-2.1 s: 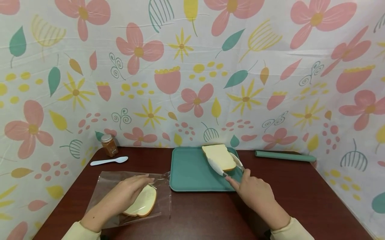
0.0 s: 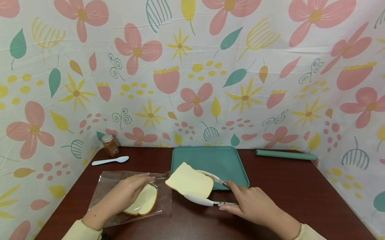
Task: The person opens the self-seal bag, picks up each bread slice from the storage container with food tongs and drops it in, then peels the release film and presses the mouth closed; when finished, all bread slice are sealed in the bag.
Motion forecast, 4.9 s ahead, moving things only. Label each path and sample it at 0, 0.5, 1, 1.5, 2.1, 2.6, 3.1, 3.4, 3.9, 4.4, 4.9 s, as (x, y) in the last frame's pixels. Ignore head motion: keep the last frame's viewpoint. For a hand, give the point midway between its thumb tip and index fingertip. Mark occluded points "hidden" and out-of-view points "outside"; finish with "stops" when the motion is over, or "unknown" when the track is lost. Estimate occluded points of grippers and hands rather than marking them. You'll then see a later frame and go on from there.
white-tipped metal food tongs: (220, 194) (216, 197) (212, 196) (207, 193) (200, 189) (194, 188) (190, 188) (187, 189) (183, 189) (176, 190) (171, 190)
slice of white bread: (190, 182) (186, 189) (181, 194) (174, 195) (168, 194) (163, 193) (158, 193) (156, 194) (152, 194) (147, 195) (144, 194)
right hand: (230, 195) (226, 197) (221, 195) (214, 191) (206, 186) (201, 185) (197, 185) (195, 186) (190, 187) (184, 188) (180, 189)

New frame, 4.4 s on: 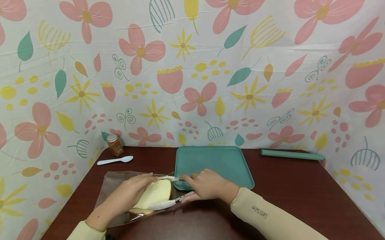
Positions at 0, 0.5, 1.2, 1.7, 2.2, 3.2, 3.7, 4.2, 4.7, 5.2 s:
white-tipped metal food tongs: (180, 190) (175, 190) (170, 190) (168, 190) (168, 191) (169, 192) (172, 193) (174, 191) (173, 188) (176, 188)
slice of white bread: (152, 195) (149, 194) (146, 194) (143, 193) (143, 193) (144, 194) (144, 194) (145, 198) stops
right hand: (188, 188) (184, 189) (180, 190) (177, 190) (177, 191) (178, 191) (182, 195) (183, 191) (181, 188) (184, 189)

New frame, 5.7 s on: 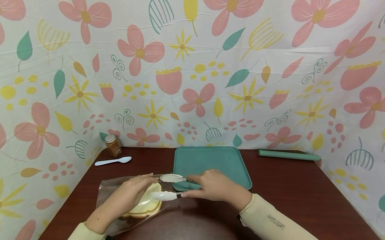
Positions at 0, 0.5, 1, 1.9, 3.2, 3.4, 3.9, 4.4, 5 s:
white-tipped metal food tongs: (183, 187) (199, 185) (229, 181) (279, 179) (289, 191) (289, 191) (289, 196) stops
left hand: (161, 184) (161, 184) (162, 184) (162, 184) (162, 185) (162, 184) (162, 185) (166, 185) (169, 177)
right hand: (191, 187) (208, 185) (236, 180) (288, 179) (297, 193) (297, 195) (294, 202) unknown

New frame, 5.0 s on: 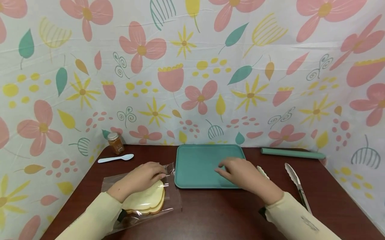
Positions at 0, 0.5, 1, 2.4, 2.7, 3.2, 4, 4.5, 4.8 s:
left hand: (171, 175) (173, 171) (176, 162) (180, 164) (179, 164) (177, 164) (175, 165) (171, 168) (170, 168)
right hand: (223, 171) (195, 164) (183, 160) (180, 164) (180, 164) (179, 165) (180, 168) (178, 172) (178, 173)

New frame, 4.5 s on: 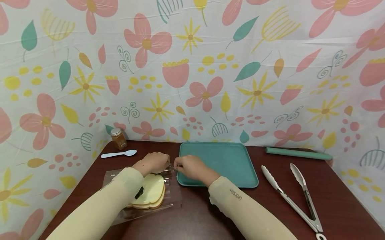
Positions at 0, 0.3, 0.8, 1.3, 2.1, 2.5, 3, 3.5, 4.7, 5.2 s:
thin translucent release film strip: (175, 177) (174, 178) (174, 179) (175, 181) (176, 182) (176, 185) (177, 187) (180, 191) (186, 199) (190, 203)
right hand: (181, 169) (181, 170) (183, 172) (184, 175) (188, 181) (189, 190) (194, 195) (198, 199) (208, 203) (215, 209)

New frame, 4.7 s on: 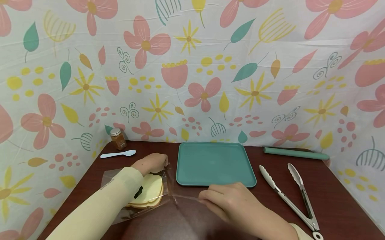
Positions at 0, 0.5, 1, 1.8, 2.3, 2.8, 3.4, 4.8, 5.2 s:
thin translucent release film strip: (185, 197) (189, 202) (191, 204) (212, 213) (230, 216) (230, 214) (231, 211) stops
right hand: (206, 201) (212, 207) (216, 209) (227, 192) (251, 191) (257, 194) (227, 192) (171, 211) (171, 209)

